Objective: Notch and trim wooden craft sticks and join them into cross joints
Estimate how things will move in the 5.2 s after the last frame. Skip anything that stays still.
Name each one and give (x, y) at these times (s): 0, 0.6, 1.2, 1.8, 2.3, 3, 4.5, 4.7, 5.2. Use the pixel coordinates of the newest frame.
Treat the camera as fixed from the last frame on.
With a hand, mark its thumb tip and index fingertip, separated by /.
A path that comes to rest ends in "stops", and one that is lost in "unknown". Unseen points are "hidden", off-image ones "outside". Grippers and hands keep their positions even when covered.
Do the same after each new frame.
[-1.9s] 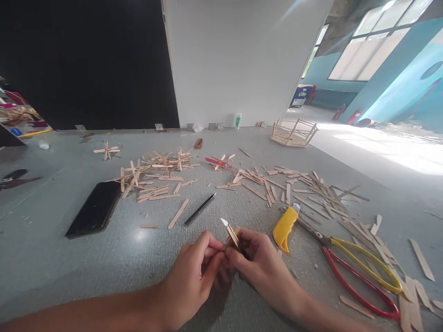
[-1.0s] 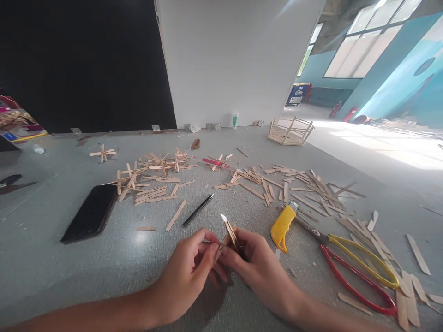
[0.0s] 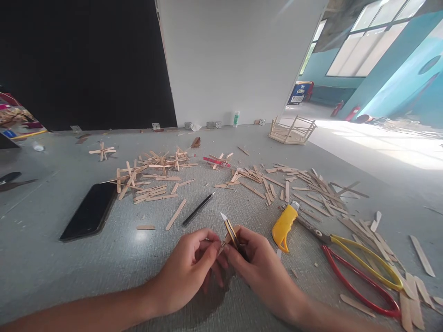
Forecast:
slim gold craft knife: (234, 237) (232, 239) (249, 227) (252, 250) (252, 251) (252, 252) stops
notched wooden craft stick: (222, 243) (224, 242) (222, 246) (216, 244) (215, 247) stops
left hand: (225, 240)/(223, 255) (226, 244)/(224, 264) (225, 244)/(217, 261) (217, 243)/(208, 260) (218, 247)/(207, 261) (215, 248)/(206, 263) (217, 246)/(204, 262) stops
right hand: (219, 244)/(227, 256) (220, 247)/(226, 258) (248, 227)/(244, 232) (247, 257)/(228, 242) (246, 257)/(230, 242) (242, 258)/(228, 245) stops

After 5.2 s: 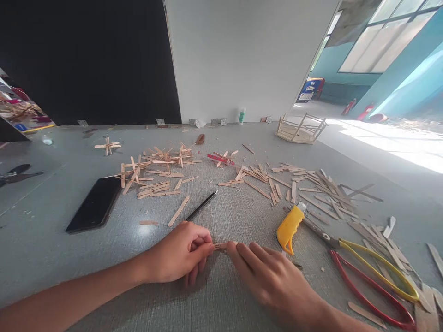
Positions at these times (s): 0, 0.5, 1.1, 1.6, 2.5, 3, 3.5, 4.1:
slim gold craft knife: (258, 255) (257, 255) (256, 257) (255, 258) (270, 269) (270, 290) (271, 290) (273, 283)
notched wooden craft stick: (217, 246) (218, 246) (218, 246) (218, 246) (223, 243) (240, 279) stops
left hand: (221, 245)/(207, 261) (221, 245)/(208, 262) (222, 246)/(207, 262) (223, 245)/(208, 262) (223, 245)/(220, 264) unknown
right hand: (245, 258)/(231, 247) (244, 259)/(230, 245) (244, 258)/(230, 247) (250, 258)/(230, 243) (247, 263)/(243, 237) (257, 276)/(252, 277) (253, 277)/(248, 282) (248, 277)/(248, 278)

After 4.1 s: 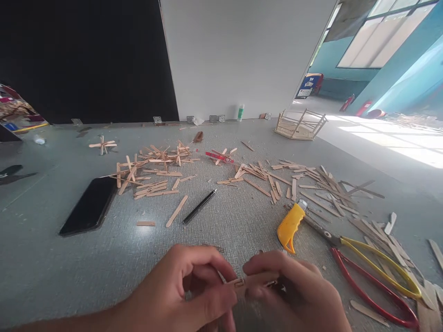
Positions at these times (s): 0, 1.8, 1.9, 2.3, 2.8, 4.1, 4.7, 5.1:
slim gold craft knife: (274, 285) hidden hidden hidden (249, 232) (254, 256) (255, 250) (254, 248)
notched wooden craft stick: (241, 282) hidden hidden hidden (212, 236) (214, 231) stops

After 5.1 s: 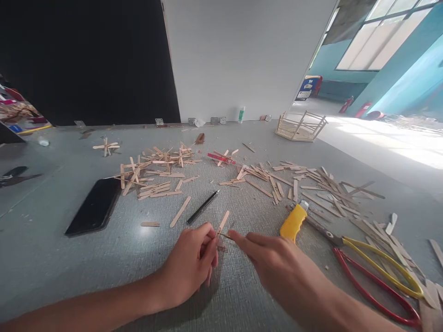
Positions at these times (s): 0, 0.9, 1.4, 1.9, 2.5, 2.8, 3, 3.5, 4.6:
slim gold craft knife: (258, 248) (249, 294) (242, 288) (232, 278) (223, 298) (219, 299) (220, 299) (219, 301) (222, 303)
notched wooden craft stick: (219, 231) (230, 243) (223, 234) (217, 228) (225, 258) stops
yellow utility knife: (293, 223) (293, 223) (293, 223) (279, 241) (270, 306) (260, 305) (258, 304) (258, 306) (267, 312)
left hand: (223, 238)/(215, 256) (226, 247)/(220, 266) (223, 235)/(217, 257) (219, 227)/(211, 255) (227, 253)/(205, 273) (222, 254)/(203, 274) (222, 255)/(205, 273) (221, 256)/(205, 272) (219, 259)/(205, 274)
right hand: (260, 256)/(229, 237) (231, 245)/(238, 245) (289, 221)/(278, 219) (296, 217)/(275, 216) (257, 282)/(243, 271) (258, 291)/(233, 278) (255, 289)/(233, 282) (254, 289)/(231, 282) (250, 291)/(241, 291)

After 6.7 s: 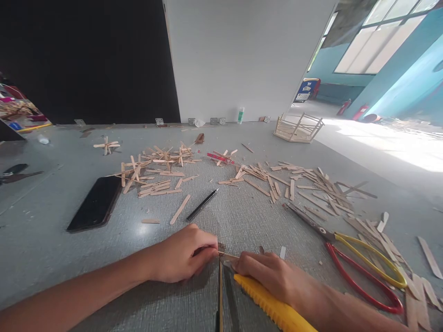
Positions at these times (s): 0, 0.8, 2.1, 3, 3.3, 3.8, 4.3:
slim gold craft knife: (221, 295) (224, 294) (236, 254) (259, 252) (264, 252) (272, 251) (279, 248)
notched wooden craft stick: (223, 254) (223, 251) (216, 226) (226, 232) (226, 235) (230, 234) (234, 247)
yellow utility knife: (271, 304) (283, 295) (276, 228) stops
left hand: (220, 252)/(202, 268) (219, 251)/(204, 268) (209, 230)/(211, 240) (218, 230)/(224, 238) (226, 240)/(226, 244) (227, 245)/(229, 241) (219, 244)/(235, 248)
right hand: (247, 288)/(241, 288) (242, 280)/(249, 278) (237, 260)/(235, 277) (251, 250)/(241, 246) (255, 249)/(245, 243) (267, 253)/(253, 242) (276, 250)/(265, 244)

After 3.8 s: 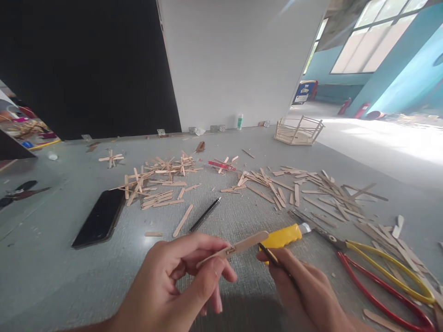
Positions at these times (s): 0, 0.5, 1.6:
notched wooden craft stick: (232, 249) (237, 263) (235, 266)
left hand: (229, 261)/(231, 256) (221, 260)/(238, 264) (217, 265)/(235, 274)
right hand: (273, 267)/(258, 254) (283, 263)/(271, 257) (292, 264)/(266, 254)

